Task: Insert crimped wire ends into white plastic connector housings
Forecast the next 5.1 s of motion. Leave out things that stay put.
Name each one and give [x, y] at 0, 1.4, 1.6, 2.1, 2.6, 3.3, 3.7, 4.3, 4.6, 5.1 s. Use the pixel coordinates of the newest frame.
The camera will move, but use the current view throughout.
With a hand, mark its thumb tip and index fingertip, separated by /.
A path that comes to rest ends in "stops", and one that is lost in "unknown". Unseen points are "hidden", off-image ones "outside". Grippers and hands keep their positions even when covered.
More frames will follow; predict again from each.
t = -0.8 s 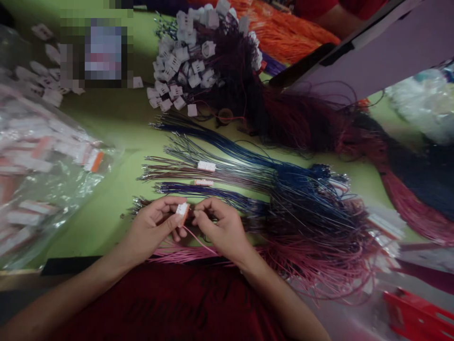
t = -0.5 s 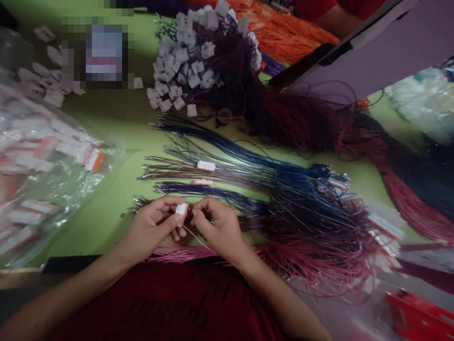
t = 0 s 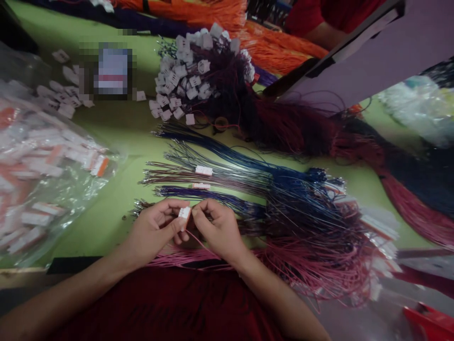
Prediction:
white and orange connector housing: [184, 217] [185, 208] [185, 208] [184, 201] [183, 200] [184, 203] [185, 204] [182, 200] stops
pink crimped wire: [200, 243] [205, 233] [205, 233] [203, 230] [200, 226] [197, 228] [199, 227] [202, 225] stops
brown crimped wire: hidden [217, 180] [213, 182] [165, 237] [198, 201] [196, 203] [192, 203] hidden hidden hidden
left hand: [188, 217]/[186, 206] [188, 202]/[182, 185] [187, 202]/[182, 186] [190, 202]/[188, 192] [185, 199]/[185, 189] [186, 202]/[186, 191] [190, 205]/[190, 196] [187, 200]/[185, 191] stops
right hand: [195, 209]/[196, 218] [219, 179]/[216, 181] [218, 179]/[215, 181] [184, 225]/[177, 234] [206, 201]/[200, 206] [203, 202]/[200, 212] [195, 203]/[194, 214] [212, 185]/[209, 192] [230, 169]/[227, 173] [234, 169]/[229, 170]

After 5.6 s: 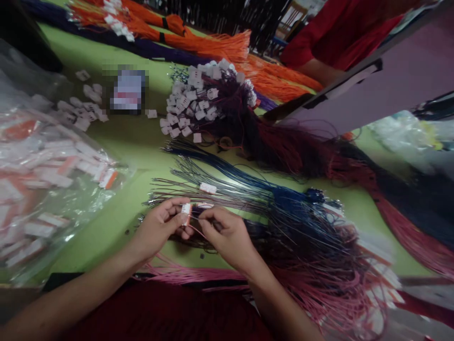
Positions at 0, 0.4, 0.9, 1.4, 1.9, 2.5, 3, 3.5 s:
pink crimped wire: [200, 234] [199, 234] [198, 239] [196, 238] [200, 242] [205, 247] [205, 244] [199, 239]
blue crimped wire: hidden hidden hidden hidden hidden [227, 167] [233, 172] [199, 221]
right hand: [201, 221]/[195, 228] [205, 217]/[200, 223] [204, 217]/[200, 226] [198, 217]/[196, 226] [197, 219]/[194, 225] [229, 172]/[225, 172] [232, 180]/[228, 179] [207, 223]/[201, 226]

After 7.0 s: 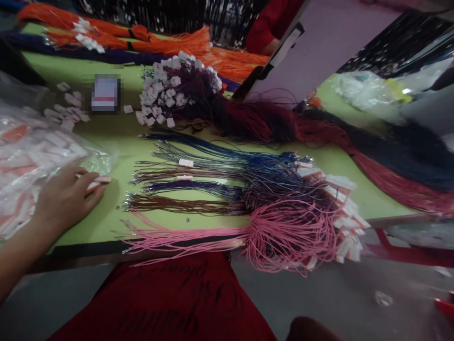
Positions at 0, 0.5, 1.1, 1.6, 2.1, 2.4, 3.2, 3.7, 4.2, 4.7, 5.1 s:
white and orange connector housing: [101, 180] [106, 189] [115, 204] [159, 208] [161, 206] [162, 208] [164, 210] [159, 214] [160, 219] [163, 204] [166, 203]
white and orange connector housing: hidden hidden [102, 233] [142, 236] [142, 235] [143, 233] [146, 233] [144, 238] [142, 244] [144, 225] [147, 222]
pink crimped wire: hidden hidden [228, 232] [171, 324] [180, 212] [177, 212] [173, 221] [167, 225] [188, 237] [179, 218] [180, 217]
brown crimped wire: hidden hidden hidden hidden hidden hidden hidden hidden [199, 206] [179, 201] [179, 199]

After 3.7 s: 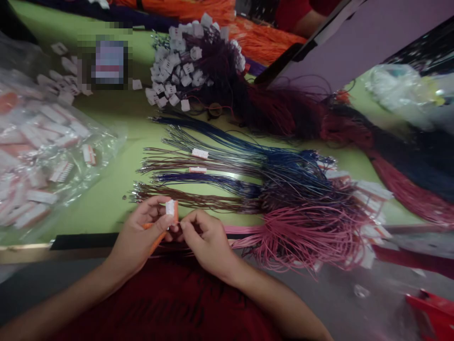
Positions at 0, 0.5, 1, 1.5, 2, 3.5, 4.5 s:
white and orange connector housing: [172, 211] [173, 216] [176, 200] [179, 199] [182, 204] [180, 199] [181, 195]
white and orange connector housing: [156, 237] [153, 243] [156, 222] [159, 220] [158, 210] [158, 207] [160, 216]
pink crimped wire: [180, 224] [204, 239] [194, 217] [195, 216] [197, 220] [206, 218] [196, 211]
brown crimped wire: hidden [217, 206] [193, 197] [193, 195] [189, 196] hidden hidden
purple crimped wire: hidden hidden hidden hidden hidden [220, 179] [194, 190]
left hand: [175, 214]/[168, 202] [176, 218]/[172, 207] [178, 200]/[176, 192] [181, 198]/[179, 191] [182, 205]/[183, 194] [183, 198]/[181, 193] [183, 193]/[181, 189]
right hand: [183, 221]/[181, 231] [217, 208]/[213, 208] [199, 197]/[198, 201] [199, 195]/[196, 203] [193, 196]/[191, 205] [221, 182]/[217, 183] [201, 191]/[197, 199]

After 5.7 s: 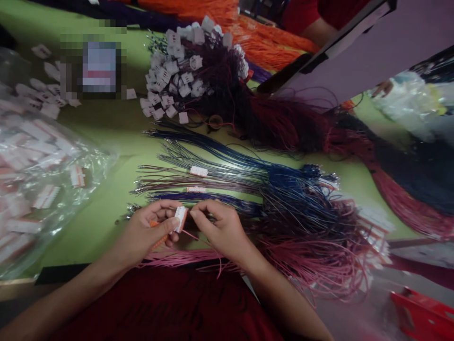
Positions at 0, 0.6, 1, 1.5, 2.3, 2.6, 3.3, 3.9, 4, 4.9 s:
white and orange connector housing: [180, 219] [177, 215] [177, 214] [178, 214] [175, 210] [176, 211] [177, 211] [183, 201] [182, 201] [178, 194]
white and orange connector housing: [158, 241] [158, 237] [157, 237] [159, 235] [155, 233] [154, 235] [157, 234] [160, 207] [160, 208] [159, 216]
pink crimped wire: [194, 237] [202, 236] [203, 237] [201, 236] [190, 226] [191, 228] [188, 224] [211, 226] [209, 225] [197, 214]
brown crimped wire: hidden [210, 177] [207, 176] [213, 195] [191, 207] [188, 209] [185, 209] hidden hidden hidden
gray crimped wire: hidden hidden hidden hidden hidden hidden hidden [217, 168] [215, 168] [195, 192]
left hand: [182, 218]/[180, 208] [179, 213]/[177, 205] [179, 213]/[177, 204] [180, 212]/[179, 204] [177, 209]/[175, 200] [177, 210]/[175, 201] [179, 211]/[176, 201] [187, 198]/[182, 190] [186, 199]/[182, 192] [180, 192]/[178, 186]
right hand: [198, 208]/[195, 216] [212, 176]/[210, 178] [211, 176]/[209, 178] [213, 196]/[210, 200] [197, 207]/[191, 214] [195, 210]/[189, 218] [189, 209]/[188, 216] [221, 170]/[217, 176] [220, 170]/[217, 175] [202, 193]/[197, 196]

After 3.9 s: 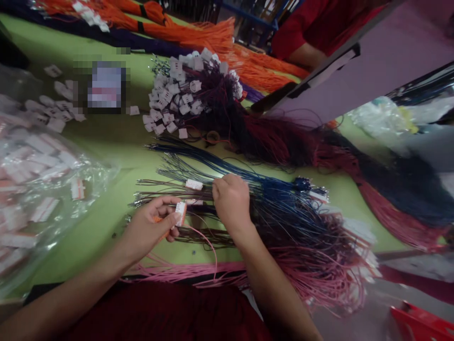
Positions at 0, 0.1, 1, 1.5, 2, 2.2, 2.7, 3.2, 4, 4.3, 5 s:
white and orange connector housing: [158, 221] [158, 221] [157, 229] [157, 231] [159, 232] [158, 231] [156, 233] [156, 230] [156, 235] stops
pink crimped wire: [208, 240] [206, 239] [194, 228] [192, 228] [189, 229] [186, 227] [184, 229] [203, 234] [193, 232] [193, 232] [192, 235]
gray crimped wire: [214, 182] [212, 181] [192, 206] [190, 213] [186, 211] [183, 210] [182, 211] hidden hidden hidden hidden
blue crimped wire: hidden hidden hidden hidden hidden hidden hidden [202, 158] [193, 214] [194, 215] [192, 219]
left hand: [185, 212]/[180, 203] [183, 213]/[179, 205] [178, 206]/[176, 199] [179, 209]/[177, 199] [181, 211]/[178, 202] [180, 210]/[177, 200] [177, 211]/[174, 201] [176, 207]/[174, 199] [179, 211]/[177, 202] [181, 213]/[177, 203] [182, 216]/[179, 205]
right hand: [217, 184]/[214, 189] [216, 183]/[213, 187] [199, 207]/[194, 210] [196, 214]/[191, 222] [189, 213]/[186, 221] [185, 213]/[181, 221] [183, 213]/[181, 221] [203, 161]/[200, 162] [201, 217]/[196, 219] [199, 218]/[194, 222] [198, 221]/[193, 232]

